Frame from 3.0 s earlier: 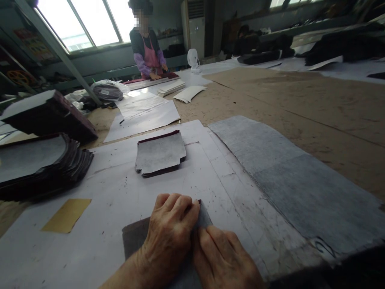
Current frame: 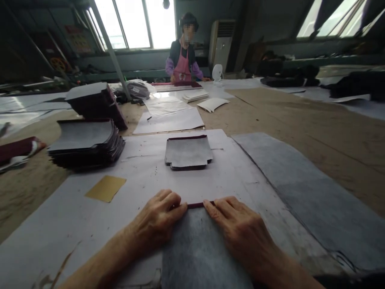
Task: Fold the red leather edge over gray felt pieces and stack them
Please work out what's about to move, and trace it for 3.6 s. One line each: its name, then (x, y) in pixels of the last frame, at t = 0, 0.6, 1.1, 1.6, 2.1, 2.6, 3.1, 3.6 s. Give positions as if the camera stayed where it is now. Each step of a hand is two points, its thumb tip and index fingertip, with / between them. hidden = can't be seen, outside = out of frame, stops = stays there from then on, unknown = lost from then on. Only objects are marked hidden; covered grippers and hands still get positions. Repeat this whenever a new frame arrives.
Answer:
gray felt piece with red leather edge: (199, 253) (187, 244) (188, 242) (191, 240) (192, 236) (192, 235) (194, 235) (199, 244)
left hand: (176, 209)/(191, 207) (172, 209)/(186, 205) (164, 213)/(179, 206) (159, 211)/(172, 207) (163, 247)/(173, 229) (161, 247)/(173, 229) (162, 248)/(173, 229) (164, 249)/(176, 232)
right hand: (221, 213)/(204, 203) (195, 213)/(186, 212) (194, 212)/(182, 206) (186, 213)/(174, 214) (185, 213)/(164, 208) (182, 213)/(164, 209) (182, 214)/(164, 209) (201, 202)/(184, 196)

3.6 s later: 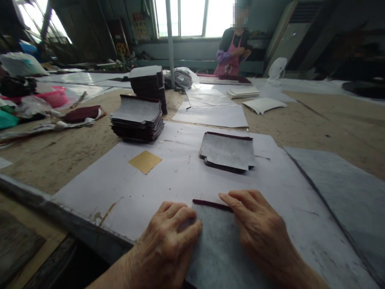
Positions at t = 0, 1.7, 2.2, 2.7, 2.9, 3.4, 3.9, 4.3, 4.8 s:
gray felt piece with red leather edge: (232, 253) hidden (266, 205) (230, 161) (227, 156) (224, 157) stops

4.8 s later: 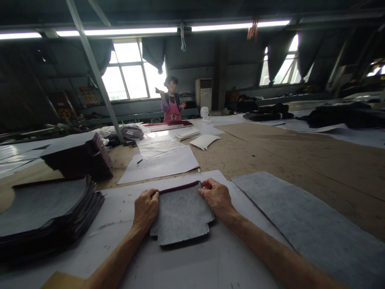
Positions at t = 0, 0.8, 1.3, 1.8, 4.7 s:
left hand: (159, 190)/(160, 192) (161, 189)/(159, 192) (159, 190)/(159, 192) (159, 190)/(160, 192) (191, 183)/(186, 185)
right hand: (200, 189)/(202, 186) (200, 189)/(197, 193) (203, 187)/(196, 177) (199, 191)/(195, 182) unknown

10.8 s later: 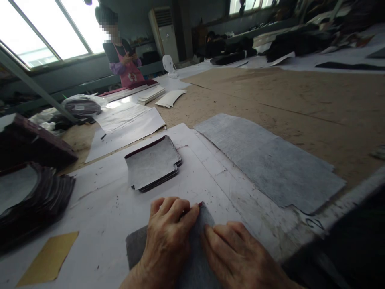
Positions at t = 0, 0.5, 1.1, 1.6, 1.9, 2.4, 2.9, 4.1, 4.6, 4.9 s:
gray felt piece with red leather edge: (183, 255) (184, 255) (185, 260) (186, 267) (184, 264) (180, 266) (172, 272) (163, 271) stops
left hand: (192, 211)/(203, 207) (194, 214)/(204, 206) (186, 211)/(197, 205) (174, 225)/(187, 213) (174, 225)/(187, 214) (177, 224)/(186, 219) (148, 232)/(165, 223) (138, 242)/(152, 239) (126, 240)/(143, 237) (124, 245)/(141, 244)
right hand: (220, 256)/(202, 246) (228, 247)/(204, 237) (219, 219)/(203, 215) (217, 222)/(195, 215) (217, 217)/(196, 212) (196, 219)/(185, 219) (189, 226)/(177, 217) (168, 231)/(158, 224) (156, 238)/(152, 240) (156, 236)/(141, 234)

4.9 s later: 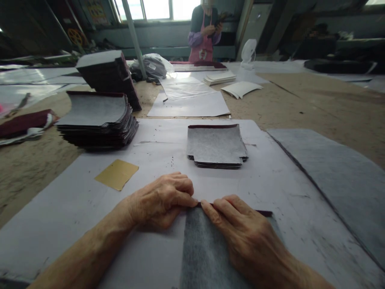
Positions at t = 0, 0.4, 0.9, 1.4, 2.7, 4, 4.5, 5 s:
gray felt piece with red leather edge: (229, 253) (230, 248) (233, 248) (230, 253) (240, 204) (221, 146) stops
left hand: (182, 204)/(196, 213) (176, 189)/(184, 199) (171, 186)/(183, 193) (177, 187)/(189, 189) (198, 177)/(192, 187) (193, 122)/(192, 121) unknown
right hand: (223, 218)/(203, 205) (225, 219)/(195, 202) (226, 218)/(193, 203) (225, 215)/(196, 202) (305, 189)/(316, 199) (256, 116)/(254, 121) outside outside

